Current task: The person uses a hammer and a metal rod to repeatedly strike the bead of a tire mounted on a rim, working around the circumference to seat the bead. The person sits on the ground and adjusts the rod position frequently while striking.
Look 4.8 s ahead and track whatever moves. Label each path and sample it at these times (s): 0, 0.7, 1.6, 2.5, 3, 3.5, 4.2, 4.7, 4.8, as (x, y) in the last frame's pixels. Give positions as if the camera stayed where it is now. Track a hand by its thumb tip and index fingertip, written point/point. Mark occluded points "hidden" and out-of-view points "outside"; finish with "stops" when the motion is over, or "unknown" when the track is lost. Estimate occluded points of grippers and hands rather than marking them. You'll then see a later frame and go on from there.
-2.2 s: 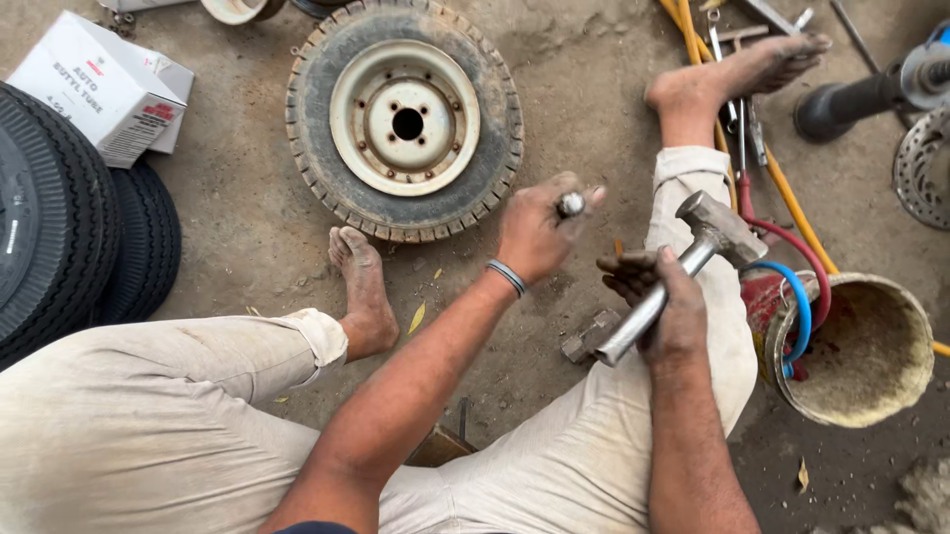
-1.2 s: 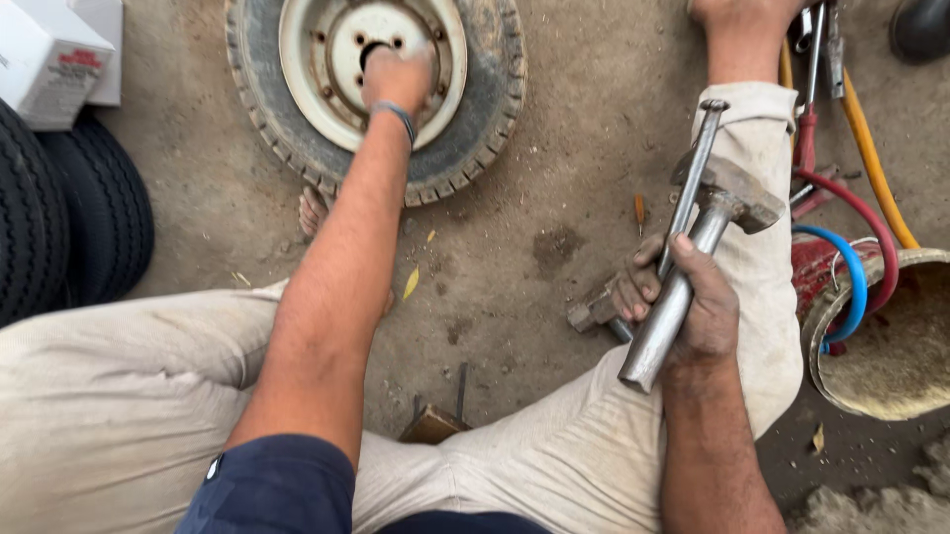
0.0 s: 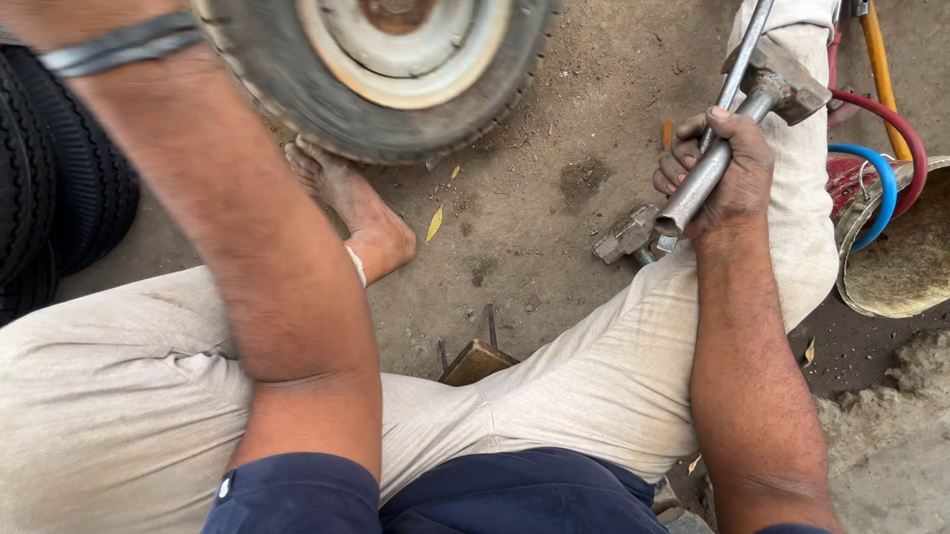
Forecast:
worn tire on white rusty rim: (389, 15) outside stops
hammer with steel pipe handle: (733, 133) (679, 125) (776, 141) (593, 157) outside (775, 168) (625, 131) outside outside
steel rod with flat tip: (739, 67) (593, 91) (513, 40) (507, 32) (547, 28) (522, 42) (496, 48) (500, 34) (501, 36)
left hand: (404, 32)/(370, 52) (614, 20)/(608, 44) (591, 27)/(542, 58) (580, 38)/(553, 69) (602, 11)/(584, 29) (570, 55)/(568, 53) (548, 58)/(545, 61) (557, 38)/(554, 39) (560, 36)/(557, 39)
right hand: (719, 114)/(690, 134) (645, 143)/(607, 121) (712, 161)/(694, 137) (563, 163)/(584, 153) outside (741, 140)/(745, 174) (619, 129)/(634, 146) outside outside

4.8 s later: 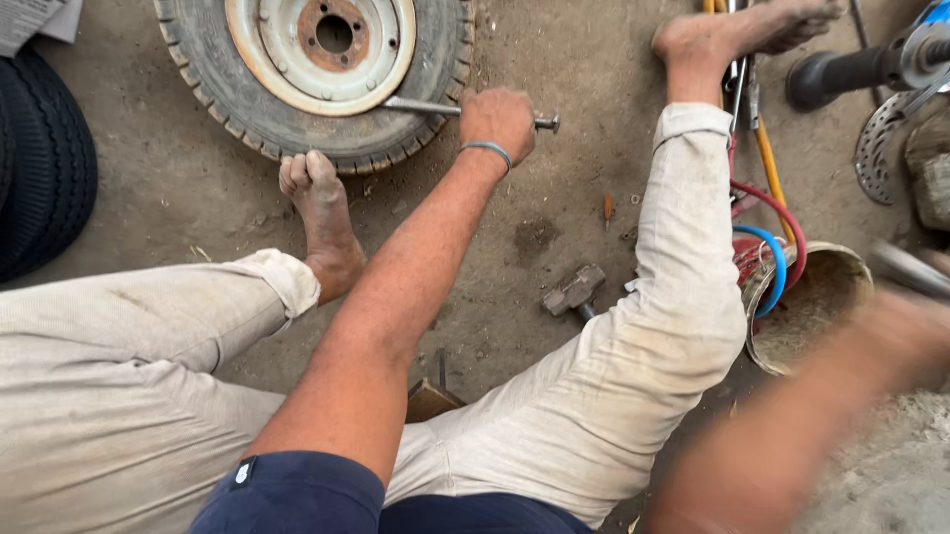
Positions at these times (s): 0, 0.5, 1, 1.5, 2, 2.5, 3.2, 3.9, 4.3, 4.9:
worn tire on white rusty rim: (327, 33) (327, 33) (327, 33) (327, 33) (295, 11) (303, 11) (290, 11) (290, 11) (288, 6) (292, 16)
hammer with steel pipe handle: (913, 270) (631, 199) (563, 183) (891, 295) (544, 195) (713, 223) (532, 171) (497, 203) (592, 196) (905, 326)
steel rod with flat tip: (471, 113) (467, 114) (459, 119) (450, 125) (415, 129) (445, 83) (418, 100) (396, 134) (392, 132) (452, 76)
left hand: (520, 119)/(518, 121) (495, 122)/(499, 123) (497, 125)/(499, 129) (488, 135)/(492, 137) (425, 139)/(428, 96) (441, 115)/(373, 56) (481, 97)/(479, 96) (462, 156)/(460, 156) (387, 145)/(342, 66) (506, 94)/(498, 50)
right hand: (825, 10)/(819, 18) (616, 179)/(623, 196) (540, 156)/(552, 183) (871, 152)/(850, 198) (526, 187)/(535, 209) (721, 189)/(717, 221) (494, 149)/(510, 167) (482, 186)/(493, 209) (581, 180)/(579, 205) (930, 228)/(904, 247)

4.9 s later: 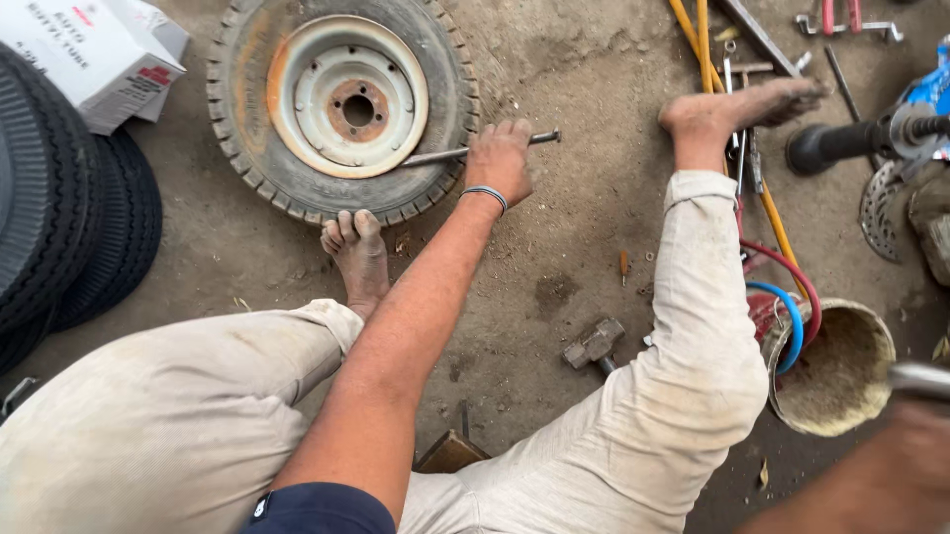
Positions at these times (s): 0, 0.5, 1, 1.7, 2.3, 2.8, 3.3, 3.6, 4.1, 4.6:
worn tire on white rusty rim: (350, 102) (350, 102) (350, 102) (337, 96) (335, 94) stops
hammer with steel pipe handle: (923, 381) (545, 257) (819, 338) (648, 280) (716, 273) (891, 320) (539, 261) (862, 291) (525, 258) (705, 261)
steel rod with flat tip: (479, 148) (441, 181) (449, 192) (439, 183) (473, 166) (458, 175) (430, 186) (431, 184) (405, 186) (452, 145)
left hand: (528, 164)/(521, 127) (489, 193)/(489, 190) (493, 212)/(498, 210) (436, 191)/(369, 142) (510, 173)/(510, 170) (496, 189)/(502, 184) (481, 209)/(494, 202) (484, 209)/(492, 201) (451, 203)/(465, 189) (448, 164)/(382, 127)
right hand: (934, 288)/(912, 305) (526, 248)/(536, 257) (674, 229)/(672, 251) (643, 259)/(643, 279) (679, 205)/(655, 232) (914, 282)/(849, 296) (532, 248)/(529, 270) (889, 258)/(842, 285) (506, 253)/(511, 273) (705, 258)/(687, 274)

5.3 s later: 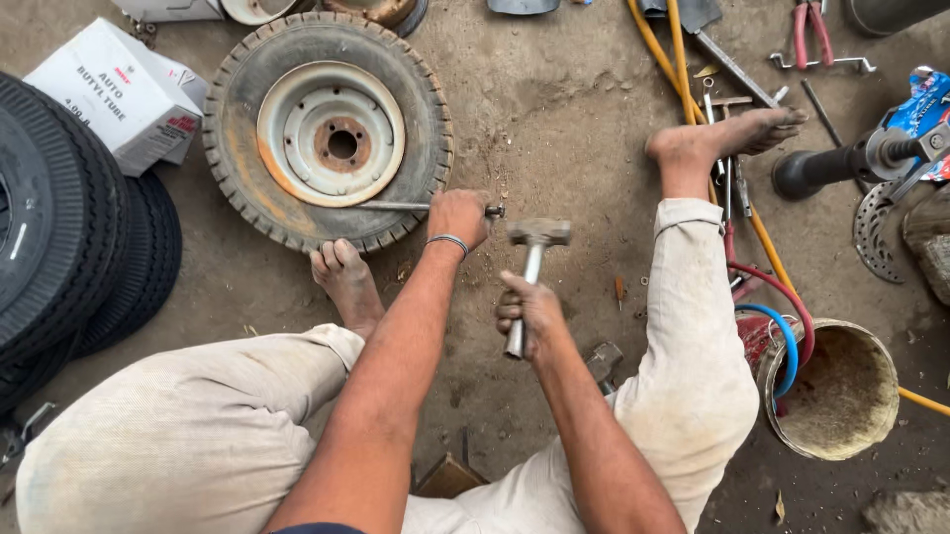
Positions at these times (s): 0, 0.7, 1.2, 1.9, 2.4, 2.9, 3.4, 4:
hammer with steel pipe handle: (530, 274) (495, 276) (671, 266) (523, 263) (867, 312) (480, 304) (598, 274) (729, 314)
steel rod with flat tip: (429, 208) (417, 223) (426, 215) (425, 213) (427, 220) (358, 239) (450, 217) (441, 200)
left hand: (481, 217)/(487, 207) (459, 241)/(463, 238) (427, 217)/(372, 167) (490, 214)/(491, 211) (480, 231)/(490, 228) (431, 264)/(434, 260) (533, 217)/(519, 222) (494, 184)/(470, 196)
right hand: (501, 271)/(515, 282) (472, 272)/(486, 288) (669, 242)/(661, 269) (506, 266)/(521, 280) (866, 270)/(828, 298) (461, 299)/(473, 319) (588, 261)/(587, 282) (652, 299)/(650, 308)

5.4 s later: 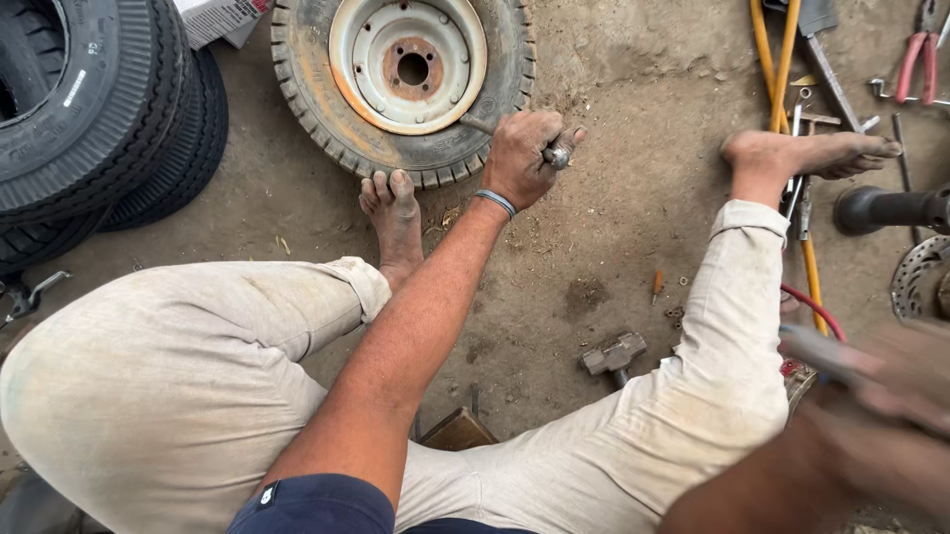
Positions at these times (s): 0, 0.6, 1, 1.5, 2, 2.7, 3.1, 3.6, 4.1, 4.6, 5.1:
hammer with steel pipe handle: (846, 360) (681, 261) (927, 393) (600, 256) (909, 384) (828, 307) (581, 242) (650, 259) (865, 291) (691, 245) (565, 239)
steel rod with flat tip: (509, 138) (508, 166) (531, 144) (506, 152) (508, 158) (498, 163) (480, 156) (485, 153) (503, 158) (489, 162) (475, 169)
left hand: (580, 133)/(550, 144) (561, 207)/(549, 201) (579, 168)/(577, 169) (552, 175)/(552, 177) (560, 182)/(542, 189) (538, 188)/(537, 186) (525, 179)/(534, 170) (479, 171)/(439, 88) (552, 177)/(547, 174) (542, 180)/(542, 176) (523, 194)/(527, 195)
right hand: (893, 303)/(885, 308) (617, 260)/(625, 279) outside/(948, 378) (576, 253)/(579, 273) outside/(919, 381) (784, 270)/(759, 291) (551, 246)/(560, 260) (627, 249)/(630, 269) (875, 256)/(833, 261) (695, 231)/(690, 249) (541, 229)/(546, 244)

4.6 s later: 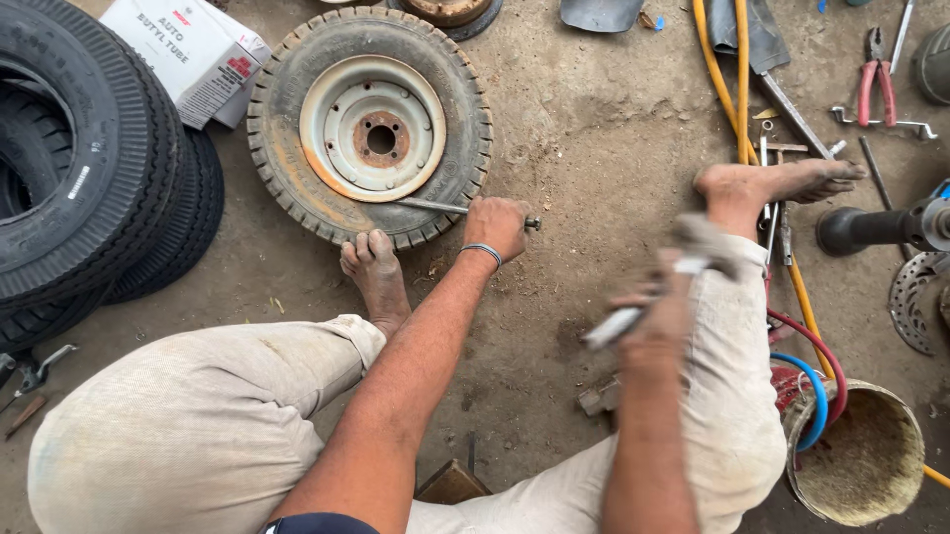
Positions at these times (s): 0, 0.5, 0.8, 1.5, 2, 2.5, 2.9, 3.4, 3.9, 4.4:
hammer with steel pipe handle: (668, 279) (546, 280) (724, 296) (586, 279) (827, 318) (576, 277) (609, 312) (589, 286) (680, 287) (571, 285)
steel rod with flat tip: (469, 212) (457, 220) (455, 220) (444, 224) (487, 204) (453, 224) (451, 232) (445, 232) (504, 175) (490, 224)
left hand: (521, 225)/(521, 222) (505, 239)/(509, 240) (508, 244)/(512, 237) (440, 231)/(394, 170) (528, 218)/(520, 196) (499, 241)/(496, 241) (496, 258)/(491, 253) (440, 249)/(409, 182) (494, 181)/(471, 124) (531, 236)/(523, 240)
right hand: (670, 265)/(667, 283) (522, 272)/(529, 287) (740, 255)/(719, 278) (574, 264)/(576, 280) (826, 282)/(792, 297) (568, 264)/(570, 281) (594, 283)/(595, 294) (574, 269)/(579, 286) (659, 272)/(661, 287) (544, 280)/(548, 285)

